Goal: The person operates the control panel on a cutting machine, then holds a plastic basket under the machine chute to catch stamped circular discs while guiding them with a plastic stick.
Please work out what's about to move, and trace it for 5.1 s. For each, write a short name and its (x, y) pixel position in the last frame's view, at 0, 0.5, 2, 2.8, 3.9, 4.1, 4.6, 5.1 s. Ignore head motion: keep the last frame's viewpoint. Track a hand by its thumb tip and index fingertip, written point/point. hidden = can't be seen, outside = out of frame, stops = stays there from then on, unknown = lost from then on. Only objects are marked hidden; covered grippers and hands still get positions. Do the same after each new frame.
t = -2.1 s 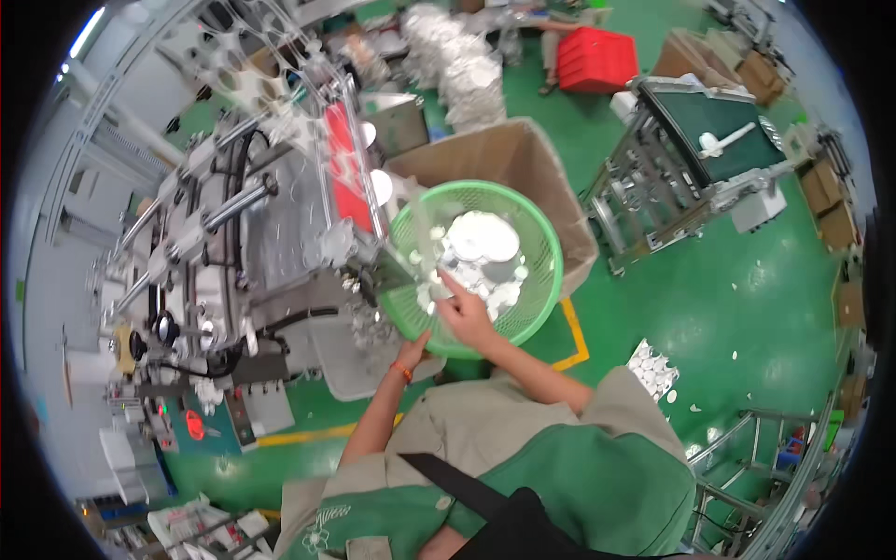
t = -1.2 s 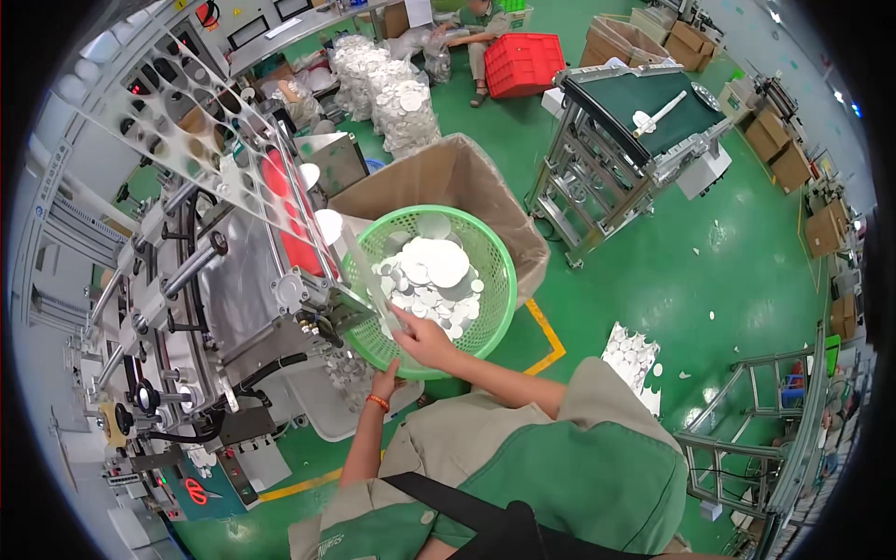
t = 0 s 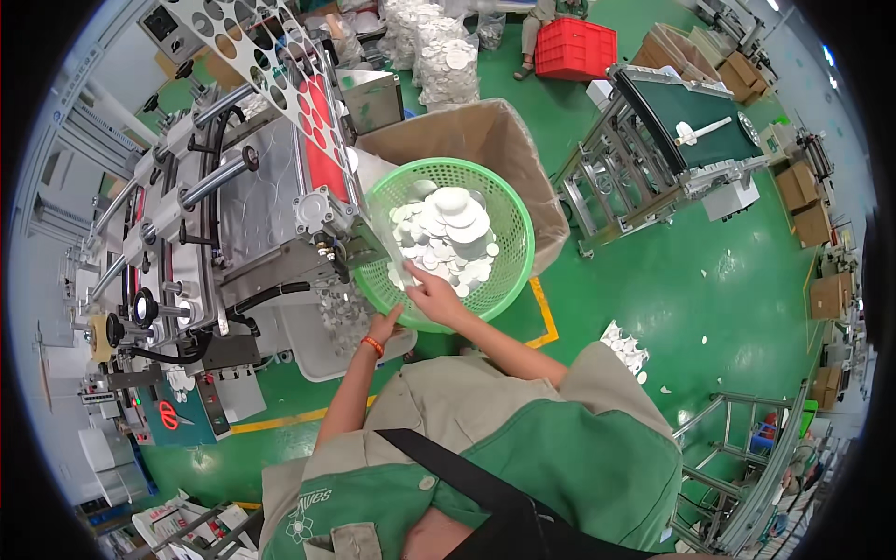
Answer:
translucent flat plastic stick: (388, 238) (397, 248) (380, 208) (378, 195) (617, 234) (661, 293) (650, 284) (434, 227)
right hand: (408, 287)/(406, 256) (410, 289)/(407, 259) (409, 278)/(407, 241) (407, 274)/(406, 239) (488, 265)/(492, 247) (549, 387)/(518, 366) (552, 344)/(476, 290) (442, 291)/(439, 274)

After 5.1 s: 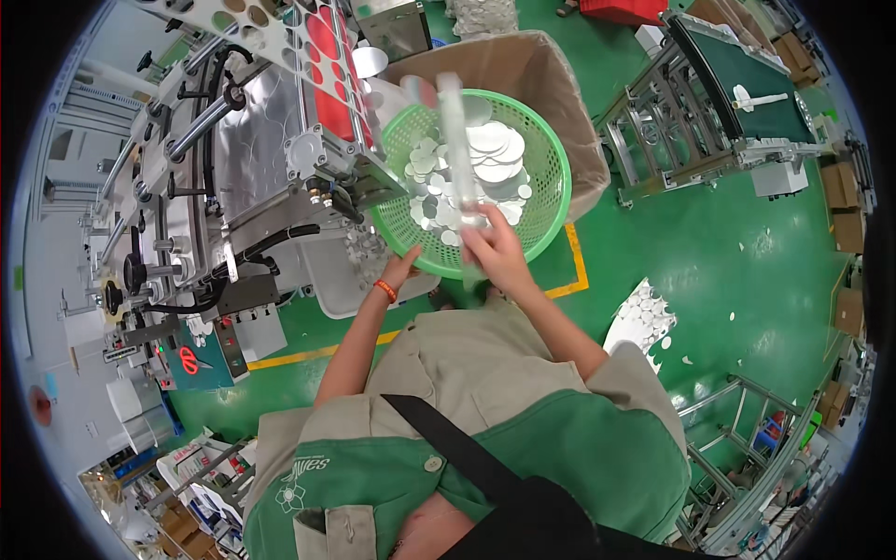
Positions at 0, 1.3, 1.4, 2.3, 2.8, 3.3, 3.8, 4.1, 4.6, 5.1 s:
translucent flat plastic stick: (459, 165) (415, 157) (399, 167) (404, 168) (416, 182) (416, 191) (430, 179) (412, 175) (408, 177) (415, 162)
right hand: (464, 238)/(462, 217) (436, 227)/(436, 190) (428, 220)/(427, 181) (434, 223)/(428, 188) (432, 241)/(430, 210) (436, 231)/(434, 199) (445, 219)/(444, 189) (431, 215)/(431, 182) (428, 222)/(428, 190) (436, 226)/(435, 193)

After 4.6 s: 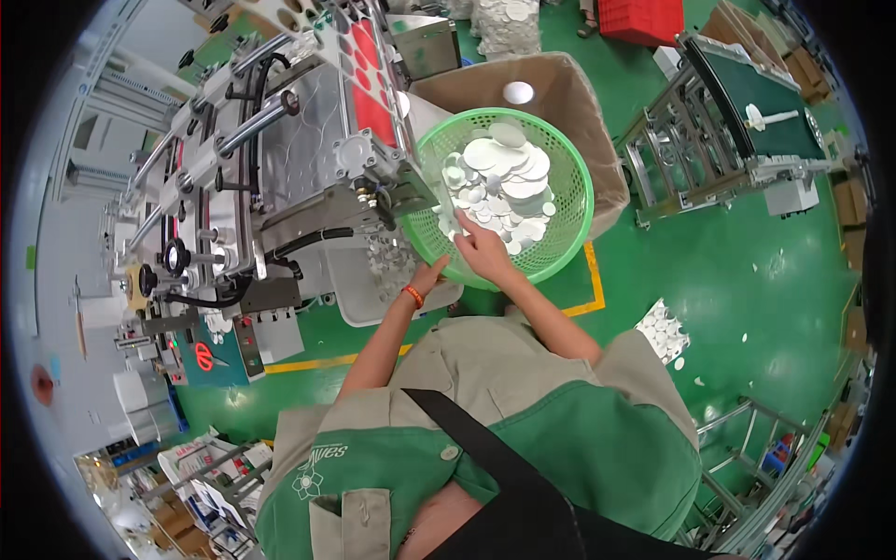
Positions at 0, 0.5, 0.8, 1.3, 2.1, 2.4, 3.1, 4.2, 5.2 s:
translucent flat plastic stick: (440, 189) (448, 175) (443, 187) (444, 190) (428, 165) (440, 154) (414, 144) (445, 157) (427, 164)
right hand: (457, 233)/(458, 203) (465, 236)/(466, 205) (455, 233)/(456, 201) (461, 233)/(458, 202) (456, 225)/(457, 190) (463, 218)/(464, 183) (446, 213)/(440, 168) (465, 218)/(466, 184) (446, 217)/(446, 184)

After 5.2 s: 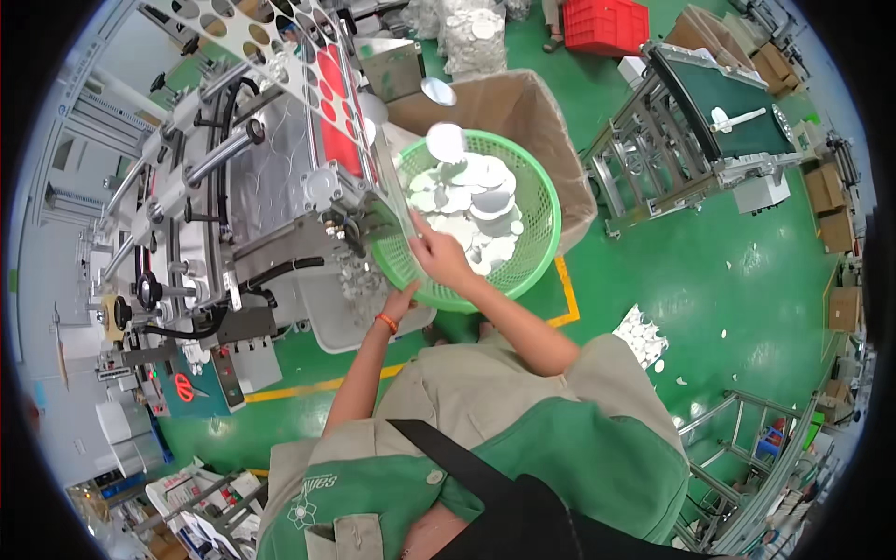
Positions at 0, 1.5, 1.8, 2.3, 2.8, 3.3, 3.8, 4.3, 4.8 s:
translucent flat plastic stick: (393, 189) (413, 198) (410, 217) (409, 210) (412, 197) (406, 187) (402, 163) (393, 174) (397, 196)
right hand: (414, 242)/(413, 208) (434, 242)/(432, 214) (430, 254)/(427, 225) (429, 250)/(427, 220) (429, 248)/(428, 215) (432, 253)/(431, 216) (428, 235)/(428, 195) (420, 237)/(420, 200) (422, 245)/(420, 211)

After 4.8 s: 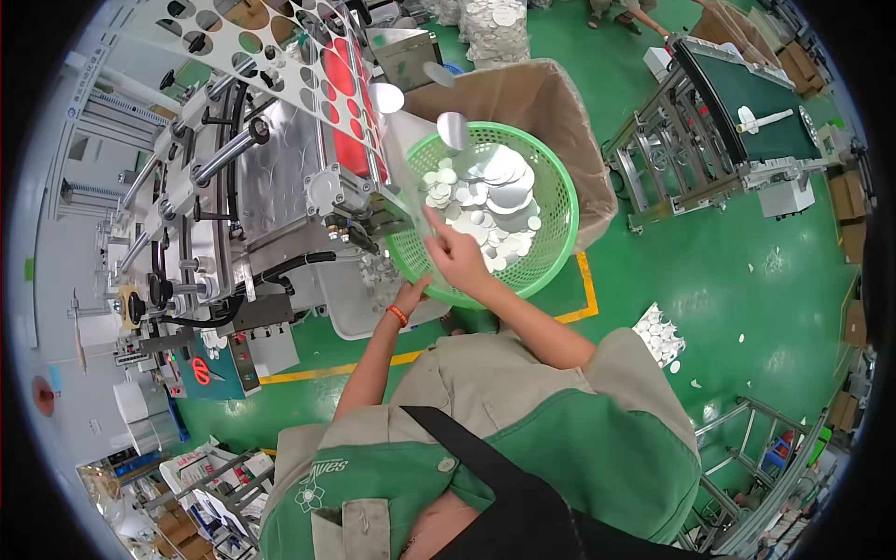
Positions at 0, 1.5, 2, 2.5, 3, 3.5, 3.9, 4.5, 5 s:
translucent flat plastic stick: (409, 193) (422, 209) (423, 191) (419, 180) (417, 166) (428, 154) (437, 154) (414, 189) (417, 204)
left hand: (427, 275)/(432, 276) (429, 274)/(433, 275) (428, 273)/(432, 276) (429, 276)/(433, 276) (430, 274)/(436, 276) (442, 271)/(446, 269) (447, 272)/(451, 272) (439, 271)/(443, 272) (430, 272)/(432, 270)
right hand: (434, 243)/(432, 208) (444, 257)/(443, 225) (443, 245)/(441, 212) (441, 241)/(441, 205) (439, 232)/(439, 195) (446, 233)/(448, 199) (456, 226)/(457, 193) (439, 240)/(439, 207) (434, 247)/(434, 214)

